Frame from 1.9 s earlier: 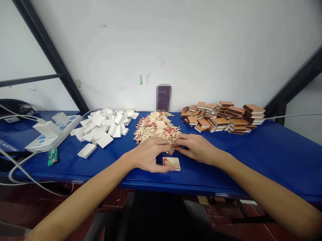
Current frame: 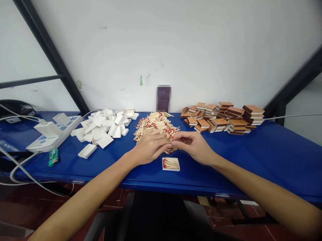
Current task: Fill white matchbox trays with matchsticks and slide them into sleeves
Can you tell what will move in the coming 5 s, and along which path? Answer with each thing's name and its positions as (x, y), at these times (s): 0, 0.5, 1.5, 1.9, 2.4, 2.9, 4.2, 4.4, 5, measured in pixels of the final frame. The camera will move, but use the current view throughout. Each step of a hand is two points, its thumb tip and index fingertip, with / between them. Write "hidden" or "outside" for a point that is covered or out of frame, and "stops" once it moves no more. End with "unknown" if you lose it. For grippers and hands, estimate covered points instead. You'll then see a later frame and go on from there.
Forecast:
red-tipped matchstick: hidden hidden hidden hidden hidden (166, 136) (170, 138) (172, 151) (171, 158)
left hand: (172, 145)/(168, 148) (167, 146)/(159, 147) (145, 153)/(144, 156) (145, 152)/(145, 154) (150, 150)/(152, 149) (161, 140)/(164, 140) (170, 139)/(171, 141) (160, 144)/(164, 146) (157, 156)/(156, 157)
right hand: (171, 143)/(171, 145) (173, 153)/(176, 156) (172, 151)/(172, 153) (169, 145)/(170, 148) (169, 145)/(166, 145) (168, 136)/(165, 134) (171, 140)/(173, 143) (175, 152)/(176, 155) (179, 159)/(181, 161)

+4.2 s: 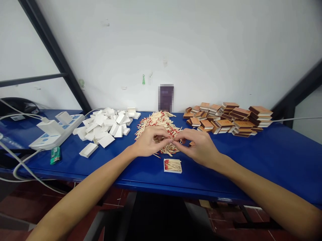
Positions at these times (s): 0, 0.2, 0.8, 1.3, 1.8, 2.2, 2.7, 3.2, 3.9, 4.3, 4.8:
red-tipped matchstick: (172, 139) (174, 153) (173, 160) hidden hidden hidden hidden hidden hidden hidden hidden
red-tipped matchstick: hidden hidden hidden hidden (165, 146) (169, 152) hidden hidden hidden hidden hidden
red-tipped matchstick: hidden hidden hidden hidden hidden hidden hidden hidden hidden (172, 136) (170, 160)
left hand: (173, 140)/(173, 143) (163, 145)/(166, 147) (158, 157)/(158, 158) (157, 145)/(158, 148) (165, 146)/(164, 146) (167, 153)/(166, 150) (154, 152)/(153, 153) (157, 145)/(161, 145) (172, 164)/(174, 165) (159, 153)/(164, 152) (158, 154)/(160, 154)
right hand: (174, 141)/(175, 144) (177, 154)/(178, 156) (181, 161)/(184, 163) (180, 160)/(180, 161) (175, 147)/(176, 150) (174, 151)/(174, 155) (174, 152)/(174, 155) (167, 150)/(165, 149) (173, 136)/(174, 137) (175, 135)/(174, 138) (177, 159)/(174, 161)

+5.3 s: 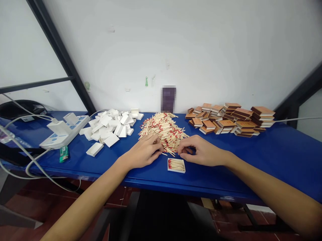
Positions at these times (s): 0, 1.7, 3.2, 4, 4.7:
white matchbox tray: (177, 165) (177, 165) (172, 163) stops
left hand: (162, 152)/(161, 153) (161, 150)/(160, 151) (154, 151)/(156, 153) (153, 151)/(153, 152) (157, 152)/(157, 153)
right hand: (182, 155)/(181, 158) (178, 155)/(179, 158) (179, 162)/(180, 163) (174, 167)/(177, 164) (175, 161)/(179, 162)

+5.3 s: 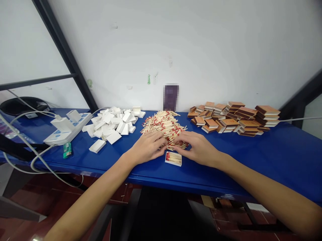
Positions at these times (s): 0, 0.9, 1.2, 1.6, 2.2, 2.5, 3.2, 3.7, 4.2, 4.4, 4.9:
left hand: (165, 145)/(164, 146) (158, 150)/(157, 151) (155, 152)/(155, 154) (153, 152)/(155, 153) (166, 154)/(168, 152) (160, 138)/(161, 139) (162, 147)/(161, 148) (161, 146)/(160, 147) (165, 147)/(165, 146) (165, 147)/(164, 146) (166, 145)/(167, 144)
right hand: (175, 146)/(174, 146) (178, 146)/(175, 148) (176, 148)/(173, 149) (179, 147)/(177, 148) (185, 148)/(181, 149) (176, 155)/(176, 157) (179, 159)/(177, 163) (181, 164)/(178, 161) (180, 164)/(176, 163) (179, 163)/(175, 162) (184, 143)/(181, 140)

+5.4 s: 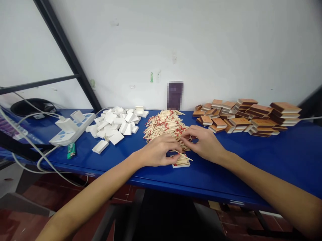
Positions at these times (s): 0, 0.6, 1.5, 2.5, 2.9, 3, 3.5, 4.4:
left hand: (178, 154)/(180, 155) (176, 156)/(179, 158) (174, 154)/(177, 158) (184, 166)/(186, 155) (185, 179)/(181, 157) (188, 180)/(181, 158) (181, 166)/(180, 158) (178, 165)/(169, 159)
right hand: (182, 138)/(182, 140) (181, 140)/(180, 142) (185, 139)/(180, 141) (199, 141)/(201, 146) (193, 160)/(195, 163) (191, 162)/(192, 165) (186, 163)/(188, 165) (192, 159)/(195, 162)

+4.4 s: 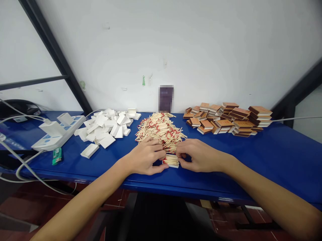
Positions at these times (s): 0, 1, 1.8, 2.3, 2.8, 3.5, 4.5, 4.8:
white matchbox tray: (171, 161) (173, 160) (175, 165) stops
orange-brown matchbox sleeve: (198, 145) (198, 145) (198, 145) (198, 145) (198, 145) (198, 145) (193, 168) (193, 167)
left hand: (169, 167)/(161, 161) (165, 168)/(166, 157) (168, 169)/(169, 161) (168, 170)/(173, 163) (169, 171)/(172, 164) (169, 171)/(172, 165) (171, 170)/(174, 160) (171, 170)/(181, 164)
right hand: (182, 160)/(185, 163) (178, 167)/(178, 165) (187, 172)/(181, 166) (181, 168)/(182, 167) (179, 166)/(181, 167) (176, 165)/(180, 165) (198, 177)/(189, 162) (198, 173)/(190, 161)

